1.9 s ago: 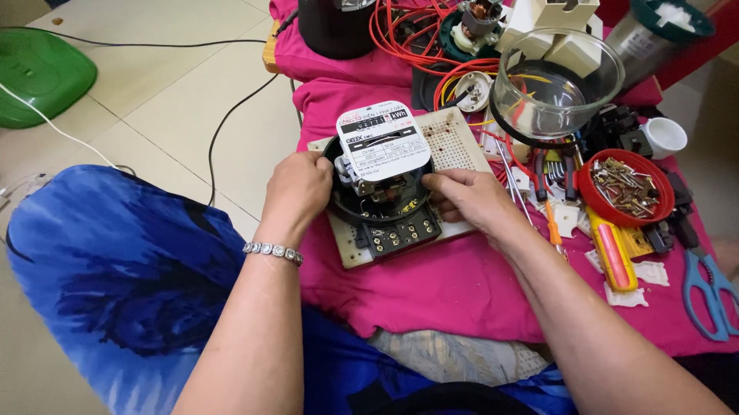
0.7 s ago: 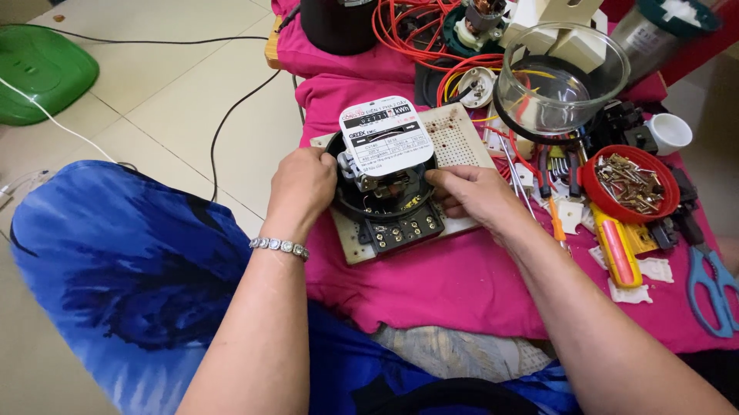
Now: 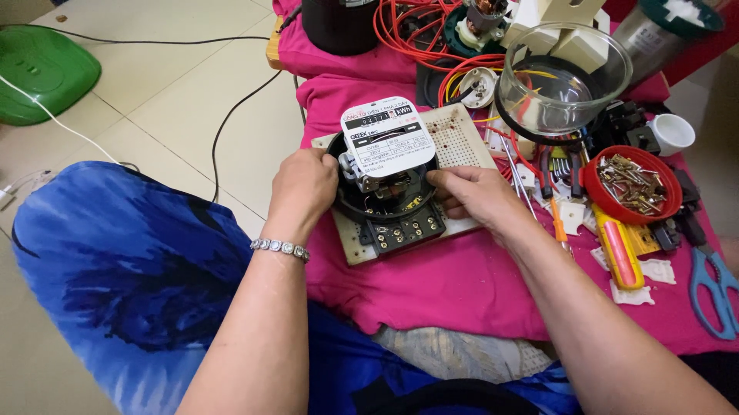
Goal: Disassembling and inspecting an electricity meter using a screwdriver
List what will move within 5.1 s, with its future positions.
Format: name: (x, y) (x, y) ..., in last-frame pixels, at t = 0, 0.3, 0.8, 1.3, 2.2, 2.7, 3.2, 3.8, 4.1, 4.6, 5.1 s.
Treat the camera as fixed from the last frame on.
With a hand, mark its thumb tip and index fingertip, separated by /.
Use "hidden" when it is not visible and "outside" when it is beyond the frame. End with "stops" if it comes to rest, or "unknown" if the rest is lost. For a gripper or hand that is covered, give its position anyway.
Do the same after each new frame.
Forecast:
left hand: (324, 159)/(333, 164) (324, 160)/(332, 167) (325, 160)/(334, 169) (325, 159)/(333, 169) (321, 158)/(331, 168) (324, 158)/(332, 170) (324, 157)/(332, 169) (325, 159)/(332, 171) (325, 160)/(333, 168) (318, 139)/(334, 152) (301, 141)/(333, 142)
right hand: (430, 178)/(436, 178) (430, 177)/(435, 177) (429, 177)/(434, 177) (427, 178)/(434, 178) (427, 178)/(432, 179) (430, 176)/(432, 179) (432, 177)/(433, 180) (431, 178)/(433, 180) (431, 179)/(434, 182) (459, 181)/(457, 178) (615, 187)/(616, 183)

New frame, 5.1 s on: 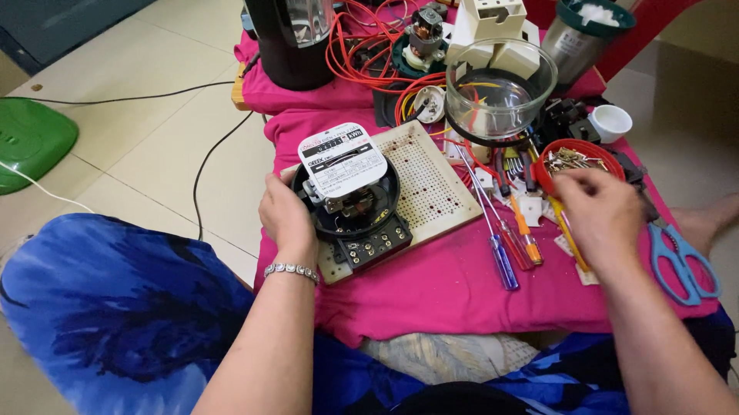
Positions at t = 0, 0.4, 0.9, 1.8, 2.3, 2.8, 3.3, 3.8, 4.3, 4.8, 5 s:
right hand: (563, 182)/(564, 178) (566, 198)/(576, 193) (574, 206)/(583, 201) (587, 187)/(587, 186) (549, 170)/(548, 164) (423, 218)/(415, 211) (411, 222)/(405, 216) (410, 226)/(402, 220) (413, 227)/(407, 221) stops

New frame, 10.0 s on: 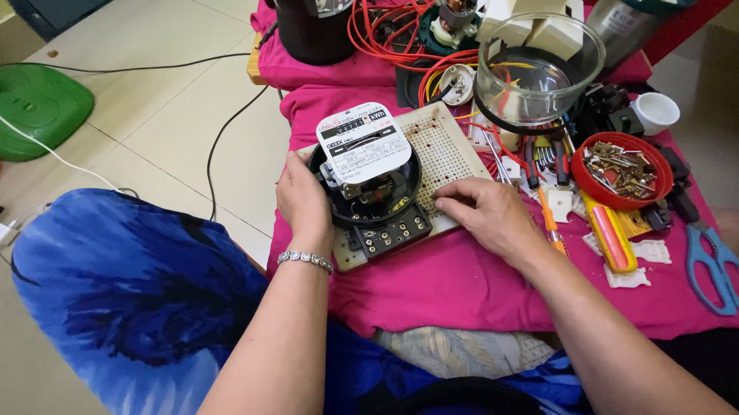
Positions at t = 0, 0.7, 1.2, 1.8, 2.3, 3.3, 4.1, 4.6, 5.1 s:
right hand: (444, 204)/(438, 200) (429, 210)/(426, 205) (429, 213)/(429, 210) (430, 212)/(426, 210) (434, 211)/(427, 207) (430, 212)/(425, 207) (430, 216)/(426, 209) (428, 211)/(423, 208) (433, 215)/(425, 206)

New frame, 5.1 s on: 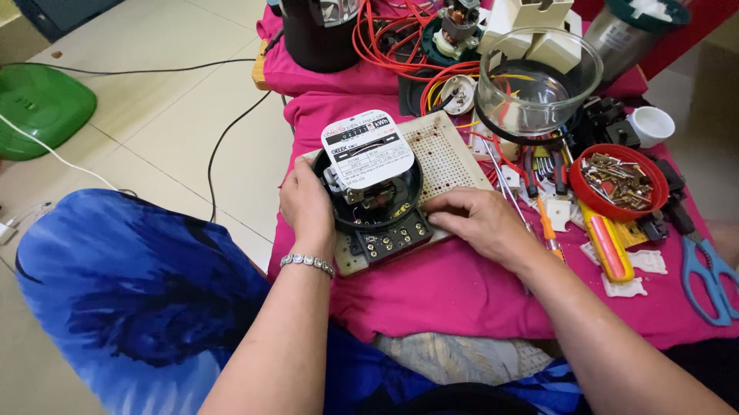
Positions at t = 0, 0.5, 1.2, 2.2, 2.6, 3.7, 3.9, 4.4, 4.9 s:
left hand: (303, 154)/(321, 158) (305, 154)/(321, 159) (306, 152)/(320, 157) (305, 153)/(322, 158) (306, 154)/(322, 160) (301, 163)/(324, 169) (300, 164)/(325, 169) (285, 169)/(310, 167) (367, 232)/(361, 216)
right hand: (434, 222)/(427, 212) (432, 224)/(423, 213) (434, 215)/(429, 207) (435, 220)/(427, 209) (488, 199)/(475, 183) (610, 187)/(620, 199) (608, 190)/(620, 198) (594, 171)/(584, 165) (395, 218)/(394, 210)

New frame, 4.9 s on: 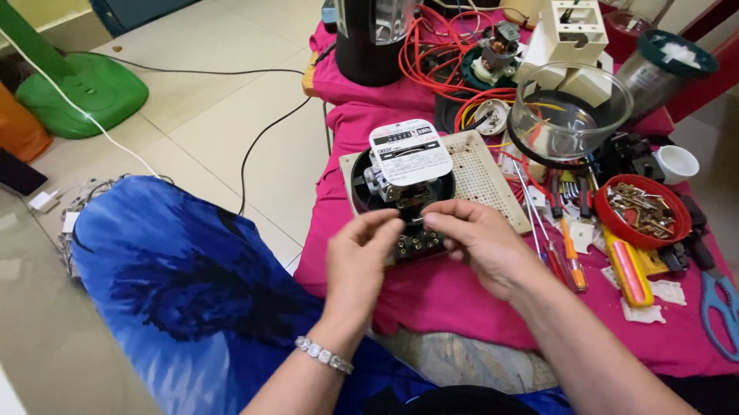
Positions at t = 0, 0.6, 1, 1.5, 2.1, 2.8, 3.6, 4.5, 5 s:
red-handled screwdriver: (547, 242) (547, 242) (547, 242) (547, 242) (553, 234) (560, 223) (608, 161) (558, 189) (562, 190)
left hand: (399, 228)/(394, 214) (379, 236)/(378, 227) (387, 240)/(389, 236) (389, 246)/(394, 238) (390, 244)/(390, 240) (389, 245)/(391, 242) (383, 244)/(385, 237) (380, 244)/(381, 241) (382, 246)/(380, 247)
right hand: (426, 219)/(424, 212) (431, 233)/(428, 218) (434, 234)/(428, 219) (435, 234)/(429, 216) (564, 241)/(578, 241) (576, 214)/(547, 202) (619, 162)/(597, 155) (536, 209)/(526, 195) (539, 209)/(527, 200)

